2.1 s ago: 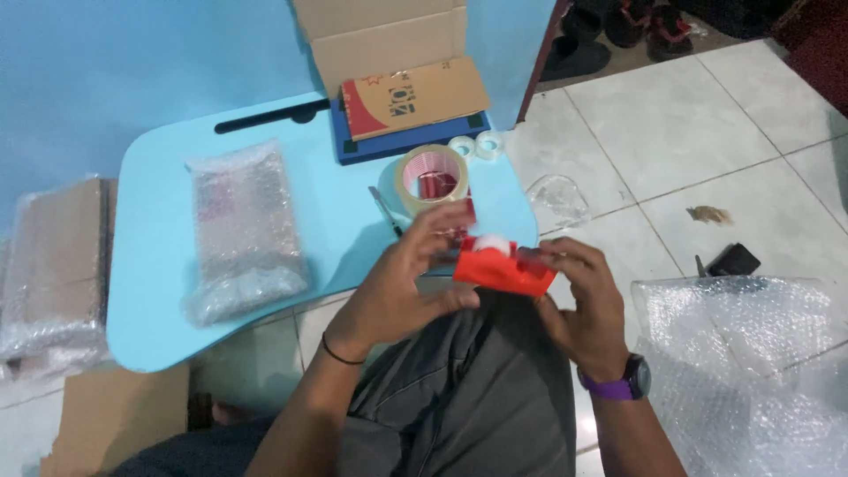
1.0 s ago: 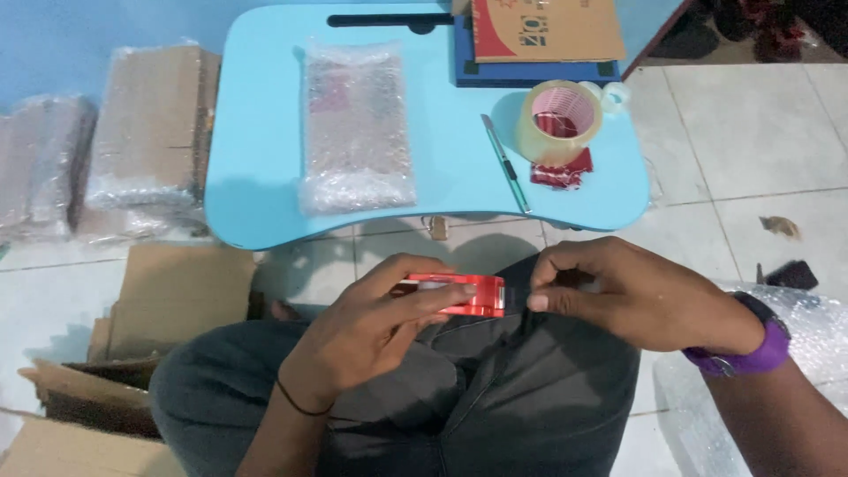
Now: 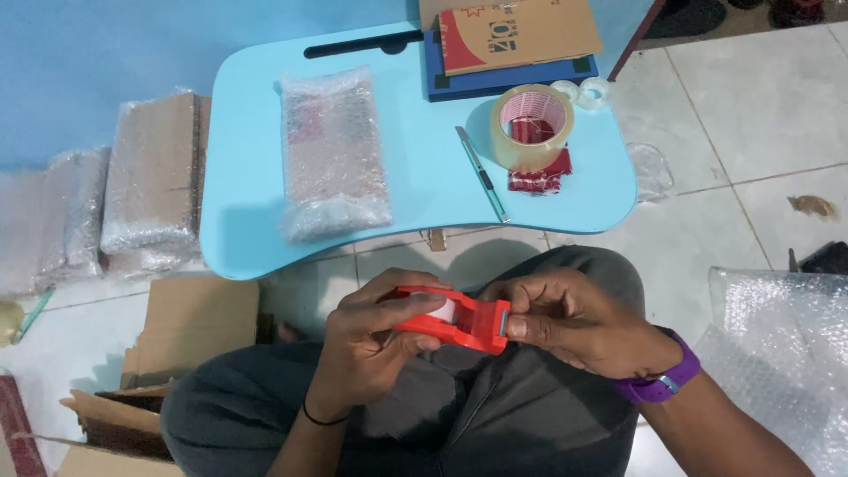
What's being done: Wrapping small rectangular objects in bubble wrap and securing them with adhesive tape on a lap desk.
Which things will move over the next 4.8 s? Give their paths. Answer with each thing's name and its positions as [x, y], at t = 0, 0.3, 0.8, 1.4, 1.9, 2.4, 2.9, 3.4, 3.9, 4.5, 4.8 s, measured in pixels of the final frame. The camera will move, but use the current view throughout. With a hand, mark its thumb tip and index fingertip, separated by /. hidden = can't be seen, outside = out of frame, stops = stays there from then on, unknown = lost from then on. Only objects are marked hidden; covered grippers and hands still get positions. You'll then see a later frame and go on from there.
red tape dispenser: [453, 319] [466, 315] [524, 256] [605, 201] [594, 191] stops
bubble-wrapped package with pink mark: [333, 155] [333, 155] [333, 155] [333, 155] [333, 155] [333, 155] [333, 155] [315, 165] [311, 163] [315, 163] [321, 163]
left hand: [445, 345]/[447, 301] [450, 338]/[453, 298] [514, 276]/[527, 230] [592, 220]/[610, 173] [481, 337]/[480, 327] [394, 320]/[388, 316] [393, 299]/[360, 247] [405, 257]/[373, 214] [411, 252]/[392, 212] [411, 252]/[375, 215] [407, 252]/[377, 218]
right hand: [510, 329]/[526, 339] [517, 332]/[542, 344] [622, 290]/[612, 293] [667, 270]/[645, 281] [528, 297]/[507, 308] [486, 261]/[485, 226] [460, 231]/[456, 229] [357, 196]/[370, 195] [357, 201]/[375, 203] [361, 208]/[378, 198] [367, 207]/[384, 195]

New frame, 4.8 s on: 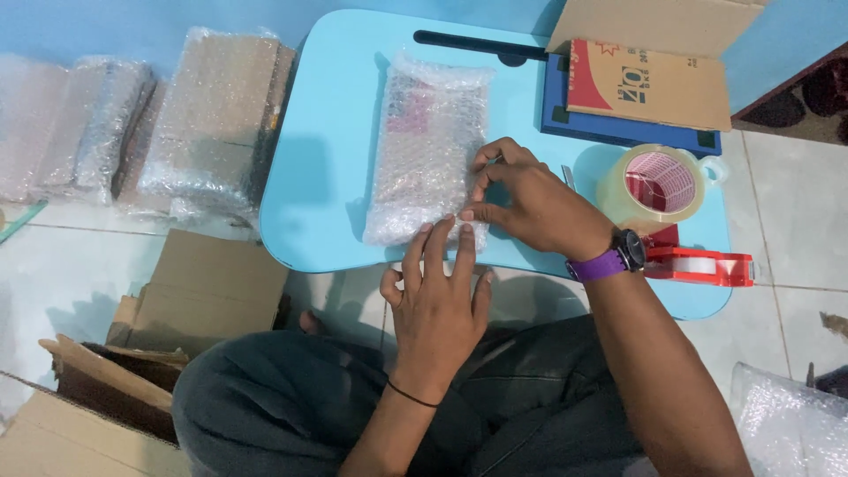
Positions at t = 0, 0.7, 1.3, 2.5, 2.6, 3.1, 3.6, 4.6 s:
red tape dispenser: [700, 268] [700, 268] [700, 268] [700, 268] [700, 268] [700, 268] [700, 268] [724, 272]
left hand: [489, 271]/[472, 228] [473, 291]/[486, 271] [397, 234]/[384, 215] [391, 215]/[381, 224] [389, 214]/[380, 226] [384, 202]/[371, 224] [525, 290]/[524, 265] [689, 262]/[735, 232]
right hand: [465, 213]/[482, 204] [466, 256]/[456, 211] [495, 258]/[483, 211] [476, 250]/[481, 202] [484, 247]/[481, 203] [491, 246]/[480, 205] [768, 294]/[774, 261] [704, 250]/[701, 243]

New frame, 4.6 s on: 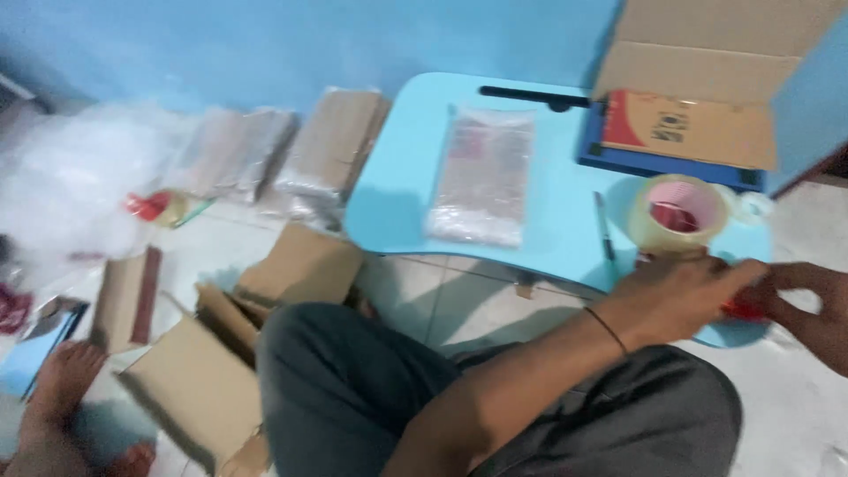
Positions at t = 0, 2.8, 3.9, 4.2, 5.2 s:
red tape dispenser: [742, 305] hidden [705, 290] stops
bubble-wrapped package with pink mark: [482, 176] [482, 176] [473, 175] [472, 170] [467, 166]
left hand: [711, 295]/[756, 267] [557, 307]/[573, 302] [419, 217]/[423, 215] [418, 210]/[424, 221] [420, 210]/[417, 219]
right hand: [757, 301]/[756, 294] [670, 301]/[671, 288] [438, 207]/[439, 209] [432, 204]/[445, 209] [426, 224]/[427, 191]

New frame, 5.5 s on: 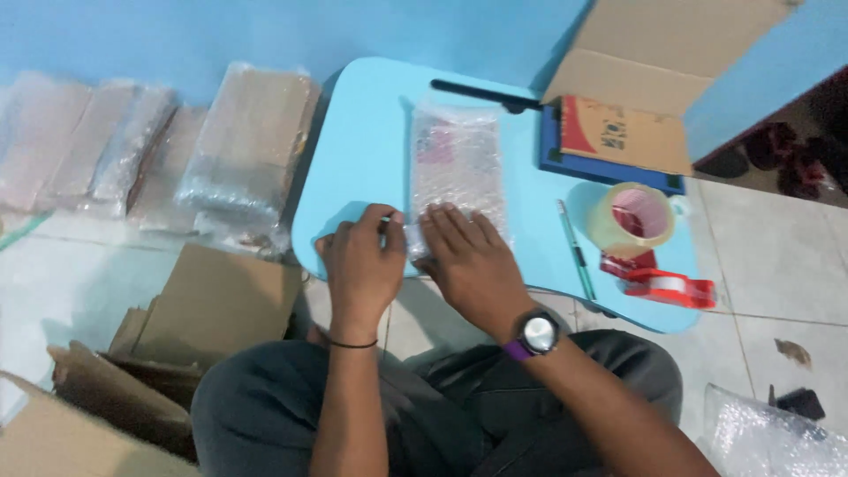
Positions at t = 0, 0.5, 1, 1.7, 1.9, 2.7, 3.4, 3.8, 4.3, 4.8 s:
red tape dispenser: [670, 289] [670, 289] [670, 289] [670, 289] [670, 289] [662, 295] [667, 290] [658, 292] [654, 294] [668, 305]
bubble-wrapped package with pink mark: [457, 179] [466, 189] [453, 162] [444, 168] [435, 165] stops
left hand: [398, 222]/[399, 223] [395, 223]/[374, 187] [394, 166]/[384, 141] [428, 248]/[412, 205] [548, 299]/[559, 261] [655, 310]/[671, 278] [662, 300]/[678, 267] [652, 303]/[669, 269] [652, 309]/[666, 272] [739, 386]/[730, 365]
right hand: [419, 260]/[422, 215] [507, 270]/[479, 247] [517, 246]/[514, 213] [661, 277]/[670, 241] [759, 283]/[746, 267] [708, 295]/[693, 304] [686, 296]/[682, 305] [683, 299]/[680, 306] [694, 312]/[684, 310] [700, 362]/[694, 356]

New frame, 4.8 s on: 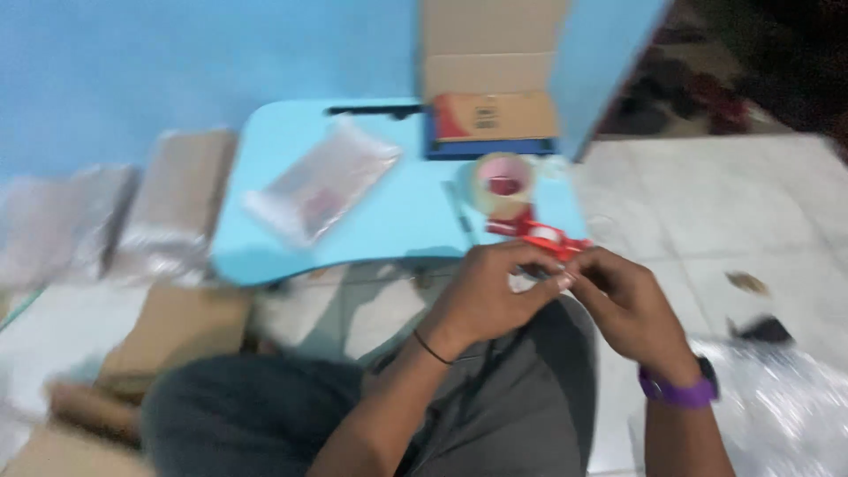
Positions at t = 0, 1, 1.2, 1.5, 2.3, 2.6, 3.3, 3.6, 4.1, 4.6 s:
bubble-wrapped package with pink mark: [322, 182] [322, 182] [312, 193] [325, 186] [326, 185] [326, 184] [286, 184] [286, 186] [288, 180] [301, 196]
left hand: [567, 291]/[558, 276] [270, 271]/[251, 241] [306, 259]/[288, 247] [308, 259]/[305, 243] [295, 249]/[293, 238] [301, 253]/[299, 239] [274, 246]/[274, 228] [284, 245]/[286, 234] [288, 246]/[292, 234] [365, 286]/[371, 273]
right hand: [569, 284]/[565, 281] [370, 215]/[368, 231] [313, 211]/[315, 226] [297, 217]/[308, 233] [307, 233]/[342, 237] [327, 223]/[343, 229] [319, 270]/[329, 222] [323, 245]/[343, 197] [326, 241]/[337, 199] [530, 256]/[550, 214]

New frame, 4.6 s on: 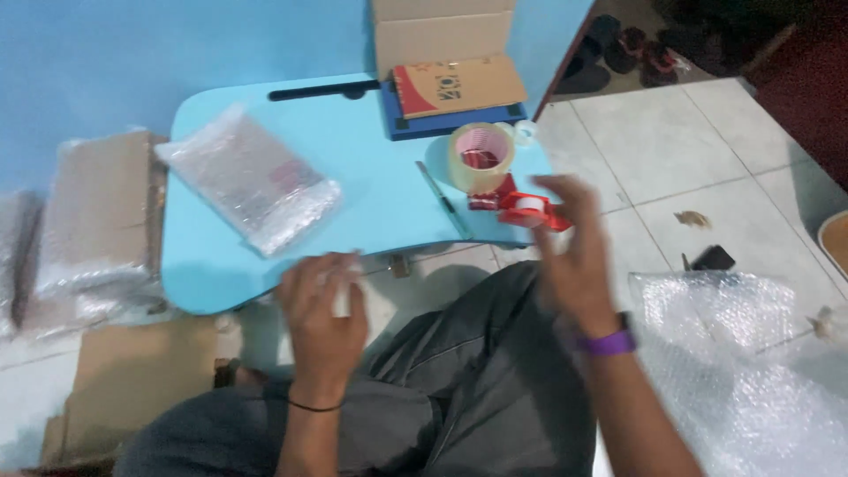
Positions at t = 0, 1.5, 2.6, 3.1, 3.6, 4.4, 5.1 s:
red tape dispenser: [533, 212] [529, 211] hidden hidden hidden [492, 213] [492, 213]
bubble-wrapped package with pink mark: [249, 179] [249, 179] [249, 179] [249, 179] [249, 179] [249, 179] [229, 197]
left hand: [355, 278]/[361, 263] [532, 230]/[540, 200] [528, 291]/[530, 279] unknown
right hand: [530, 223]/[547, 177] [557, 209]/[553, 220] unknown

